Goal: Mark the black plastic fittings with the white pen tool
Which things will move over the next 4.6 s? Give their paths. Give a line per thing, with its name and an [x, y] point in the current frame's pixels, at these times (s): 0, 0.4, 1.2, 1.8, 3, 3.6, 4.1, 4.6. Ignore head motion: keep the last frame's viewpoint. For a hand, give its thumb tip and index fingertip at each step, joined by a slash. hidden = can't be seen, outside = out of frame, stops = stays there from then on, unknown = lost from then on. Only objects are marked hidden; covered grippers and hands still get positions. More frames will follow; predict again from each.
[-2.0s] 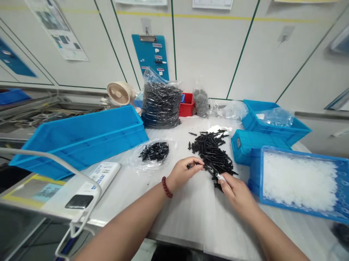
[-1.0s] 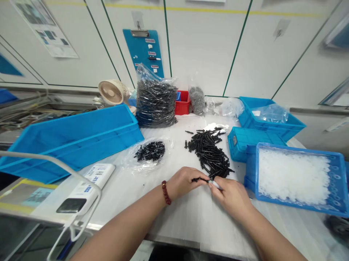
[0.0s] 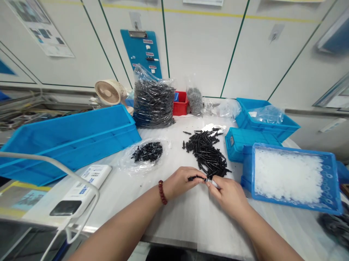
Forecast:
white pen tool: [213, 183] [218, 174] [217, 171] [215, 176] [209, 181] [212, 183] [217, 181] [215, 178]
few black plastic fittings: [195, 178] [191, 165] [202, 167] [196, 170] [195, 176] [196, 177] [187, 165] hidden
left hand: [204, 179]/[208, 178] [198, 166]/[199, 167] [203, 171]/[207, 170] [199, 171]/[202, 170] [202, 180]/[204, 179] [203, 182]/[205, 181] [193, 167]/[195, 166] [168, 146]/[172, 143]
right hand: [209, 182]/[215, 191] [214, 174]/[218, 183] [217, 174]/[213, 169] [214, 178]/[217, 185] [211, 185]/[211, 189] [209, 184]/[214, 191] [212, 180]/[218, 188] [212, 179]/[215, 184]

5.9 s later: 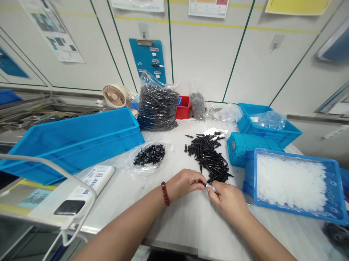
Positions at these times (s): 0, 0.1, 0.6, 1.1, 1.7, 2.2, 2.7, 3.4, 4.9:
white pen tool: [212, 188] [212, 188] [211, 185] [213, 187] [219, 174] [217, 176] [214, 180] [211, 184] [214, 188]
few black plastic fittings: [201, 182] [200, 181] [198, 179] [198, 182] [208, 179] [205, 176] [198, 173] [197, 176] [199, 180]
left hand: [205, 187]/[206, 185] [205, 186]/[206, 184] [203, 182]/[205, 182] [202, 185]/[206, 185] [208, 181]/[207, 181] [204, 178]/[206, 178] [201, 174]/[202, 176] [201, 180]/[202, 180] [205, 183]/[207, 184]
right hand: [210, 188]/[214, 194] [210, 187]/[215, 195] [212, 187]/[212, 192] [211, 187]/[216, 193] [221, 178]/[215, 171] [221, 181]/[215, 178] [218, 184]/[213, 184] [216, 187]/[210, 188] [211, 187]/[216, 195]

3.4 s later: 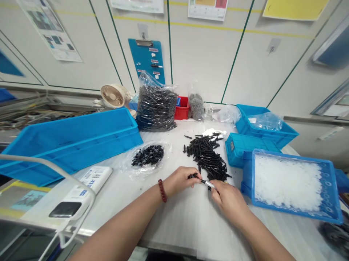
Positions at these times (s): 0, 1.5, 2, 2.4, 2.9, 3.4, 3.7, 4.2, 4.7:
white pen tool: [210, 185] [212, 188] [219, 177] [218, 178] [217, 176] [210, 183] [209, 185] [210, 189] [212, 190]
few black plastic fittings: [195, 177] [197, 181] [197, 170] [202, 189] [202, 183] [196, 175] [195, 176] [198, 183] [197, 183]
left hand: [200, 181]/[200, 181] [204, 184]/[206, 185] [201, 173]/[202, 167] [207, 187]/[208, 189] [204, 185]/[206, 184] [199, 177]/[200, 178] [200, 181]/[200, 180] [203, 188]/[204, 186] [203, 188]/[204, 186]
right hand: [214, 188]/[209, 188] [210, 188]/[215, 196] [222, 182]/[217, 178] [221, 185]/[215, 176] [219, 180]/[213, 174] [215, 187]/[211, 189] [214, 190]/[209, 192] [209, 190]/[214, 197] [209, 190]/[215, 198]

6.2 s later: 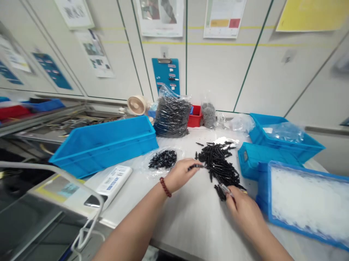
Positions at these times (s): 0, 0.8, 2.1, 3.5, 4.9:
white pen tool: [226, 190] [227, 184] [217, 197] [219, 194] [222, 199]
few black plastic fittings: hidden [216, 193] [207, 190] [208, 188] [211, 193]
left hand: [197, 168]/[201, 167] [216, 190]/[214, 191] [210, 195]/[213, 194] [208, 189]/[211, 190] [213, 195]/[216, 196]
right hand: [228, 194]/[225, 194] [232, 191]/[224, 179] [223, 203]/[215, 201] [223, 199]/[220, 204] [220, 199]/[228, 209]

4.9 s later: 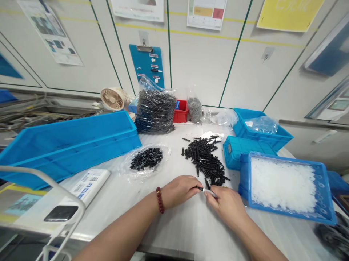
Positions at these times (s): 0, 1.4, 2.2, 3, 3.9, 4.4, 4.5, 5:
white pen tool: [209, 192] [201, 192] [219, 176] [215, 182] [209, 189] stops
few black plastic fittings: [198, 188] [193, 179] [196, 176] [199, 182] [197, 184] stops
left hand: [200, 189]/[203, 190] [203, 183]/[199, 188] [197, 178]/[203, 174] [199, 184]/[201, 182] [202, 189]/[201, 188] [204, 190]/[207, 188] [204, 190]/[207, 187] [205, 189]/[205, 188]
right hand: [207, 192]/[214, 201] [204, 194]/[202, 194] [219, 180]/[219, 174] [216, 184]/[213, 188] [212, 194]/[209, 198] [208, 193]/[208, 200] [210, 194]/[208, 198] [211, 194]/[211, 200]

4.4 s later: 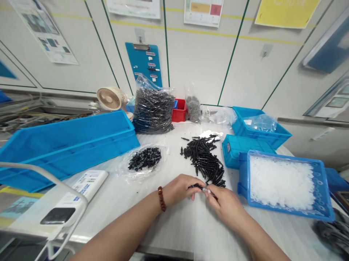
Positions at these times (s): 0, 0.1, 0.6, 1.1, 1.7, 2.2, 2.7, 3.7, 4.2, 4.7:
white pen tool: [207, 191] [207, 189] [207, 190] [210, 191] [211, 181] [216, 184] [342, 209] [311, 206] [297, 200] [294, 206]
few black plastic fittings: [196, 186] [196, 185] [195, 185] [195, 186] [189, 171] [184, 168] [186, 171] [186, 171] [185, 168] hidden
left hand: [203, 189]/[206, 187] [203, 189]/[206, 186] [204, 188]/[204, 187] [203, 190]/[206, 189] [195, 169]/[194, 176] [193, 167]/[185, 176] [194, 170]/[187, 176] [196, 171]/[189, 177] [194, 171]/[191, 167] [152, 147]/[151, 147]
right hand: [207, 192]/[207, 198] [209, 193]/[207, 197] [210, 192]/[210, 199] [208, 191]/[212, 198] [212, 184]/[207, 180] [214, 185]/[209, 185] outside [333, 211]/[311, 203] [314, 207]/[301, 202] [301, 204]/[290, 202]

